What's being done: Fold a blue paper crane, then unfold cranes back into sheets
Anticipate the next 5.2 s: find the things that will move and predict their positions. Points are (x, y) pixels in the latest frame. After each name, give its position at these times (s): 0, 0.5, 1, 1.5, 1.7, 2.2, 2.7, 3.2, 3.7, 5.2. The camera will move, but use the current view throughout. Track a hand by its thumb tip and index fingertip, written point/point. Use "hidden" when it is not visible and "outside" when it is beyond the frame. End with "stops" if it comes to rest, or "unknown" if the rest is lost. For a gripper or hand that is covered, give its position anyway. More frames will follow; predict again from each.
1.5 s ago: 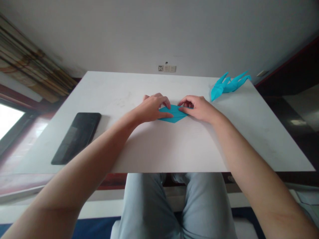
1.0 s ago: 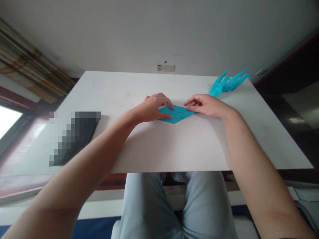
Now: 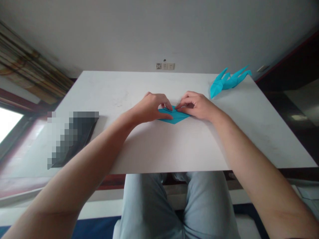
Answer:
partly folded blue origami paper: (174, 115) (174, 115) (175, 114) (176, 115) (177, 114) (176, 114) (175, 107) (177, 109) (179, 107) (180, 116)
left hand: (171, 118)/(171, 111) (172, 117)/(166, 116) (173, 116)/(165, 112) (170, 117)/(171, 111) (171, 118)/(170, 114) (172, 117)/(169, 106) (174, 112)/(167, 108) (176, 116)/(167, 113) (176, 113)/(169, 113) (175, 121)/(175, 123)
right hand: (175, 111)/(176, 111) (179, 114)/(178, 115) (182, 107)/(182, 106) (180, 107)/(185, 108) (179, 107)/(184, 107) (177, 110)/(180, 107) (178, 102)/(181, 98) (178, 107)/(178, 103) (174, 110)/(182, 109) (181, 126)/(183, 121)

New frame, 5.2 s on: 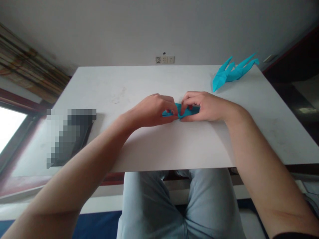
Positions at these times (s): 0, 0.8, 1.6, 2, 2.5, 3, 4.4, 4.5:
partly folded blue origami paper: (179, 112) (178, 111) (176, 113) (178, 114) (177, 115) (180, 119) (184, 85) (184, 85)
left hand: (174, 117)/(175, 119) (172, 117)/(173, 101) (171, 111)/(172, 107) (176, 117)/(174, 114) (173, 119)/(170, 116) (174, 122)/(174, 121) (184, 82)/(181, 95) (183, 80)/(180, 96)
right hand: (181, 122)/(183, 117) (181, 116)/(181, 107) (178, 117)/(175, 102) (178, 118)/(180, 112) (182, 118)/(183, 109) (181, 122)/(184, 114) (185, 81)/(189, 97) (185, 80)/(188, 97)

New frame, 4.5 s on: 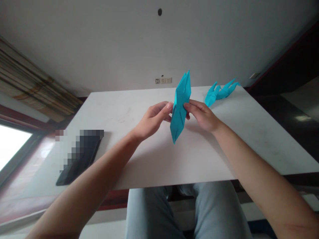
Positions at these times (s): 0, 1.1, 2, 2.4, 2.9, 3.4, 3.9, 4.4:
partly folded blue origami paper: (180, 107) (178, 120) (178, 118) (183, 115) (178, 116) (175, 106) (176, 104) (178, 101)
left hand: (178, 105)/(177, 115) (185, 125)/(177, 129) (181, 123)/(166, 128) (181, 128)/(175, 128) (186, 121)/(179, 121) (178, 109)/(164, 106) (176, 109)/(168, 110) (171, 107)/(170, 109)
right hand: (180, 104)/(184, 115) (175, 116)/(180, 117) (174, 112)/(175, 113) (179, 104)/(179, 108) (176, 106)/(177, 110) (176, 107)/(183, 105) (175, 112)/(181, 107) (176, 111)/(180, 107)

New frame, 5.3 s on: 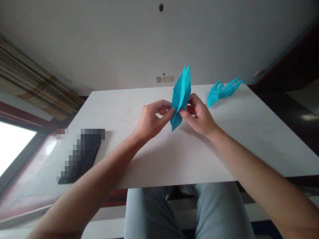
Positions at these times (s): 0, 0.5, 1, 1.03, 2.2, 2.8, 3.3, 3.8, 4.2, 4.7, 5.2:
partly folded blue origami paper: (180, 101) (177, 103) (178, 104) (178, 105) (168, 104) (169, 104) (170, 104) (170, 108) (169, 113) (169, 113) (174, 103)
left hand: (178, 109)/(174, 111) (178, 110)/(171, 116) (180, 107)/(170, 118) (179, 106)/(170, 118) (178, 108)/(176, 106) (178, 109)/(176, 106) (177, 107)/(171, 103) (175, 102)/(170, 106) (174, 99)/(167, 107) (170, 95)/(165, 96) (170, 98)/(158, 95)
right hand: (175, 112)/(181, 106) (176, 111)/(179, 108) (172, 116)/(181, 103) (172, 116)/(181, 103) (177, 111)/(174, 106) (177, 108)/(178, 106) (174, 109)/(179, 107) (169, 116)/(175, 117) (168, 121)/(177, 124) (169, 121)/(178, 124) (175, 112)/(181, 108)

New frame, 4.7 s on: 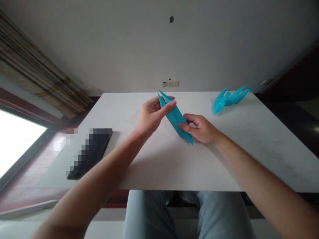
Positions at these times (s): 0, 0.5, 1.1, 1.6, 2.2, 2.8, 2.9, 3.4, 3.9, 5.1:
partly folded blue origami paper: (176, 118) (181, 109) (178, 116) (177, 118) (182, 112) (185, 113) (185, 112) (186, 111) (180, 116) (180, 113)
left hand: (178, 101)/(172, 102) (178, 104)/(166, 101) (172, 96)/(163, 98) (173, 97)/(169, 91) (170, 107)/(164, 103) (168, 111)/(163, 111) (168, 111)/(163, 110) (164, 106)/(161, 102) (174, 120)/(171, 105) (173, 112)/(170, 113)
right hand: (176, 126)/(183, 129) (181, 117)/(187, 113) (179, 126)/(181, 109) (178, 128)/(180, 111) (187, 114)/(185, 111) (192, 113)/(190, 115) (192, 112)/(190, 114) (193, 110)/(191, 112) (189, 114)/(186, 115) (189, 110)/(190, 111)

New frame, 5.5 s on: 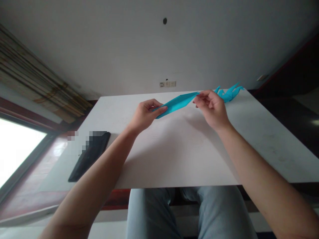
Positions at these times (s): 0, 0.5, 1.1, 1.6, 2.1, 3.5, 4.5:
partly folded blue origami paper: (175, 104) (178, 106) (175, 112) (178, 111) (177, 109) (176, 113) (173, 113)
left hand: (170, 108)/(162, 111) (177, 113)/(172, 112) (180, 116)/(173, 117) (177, 115)/(169, 104) (177, 111)/(169, 105) (179, 115)/(173, 113) (178, 112)/(170, 114)
right hand: (191, 100)/(193, 99) (178, 112)/(185, 111) (177, 115)/(182, 106) (180, 109)/(186, 102) (177, 113)/(179, 107) (177, 117)/(178, 113) (174, 120)/(178, 118)

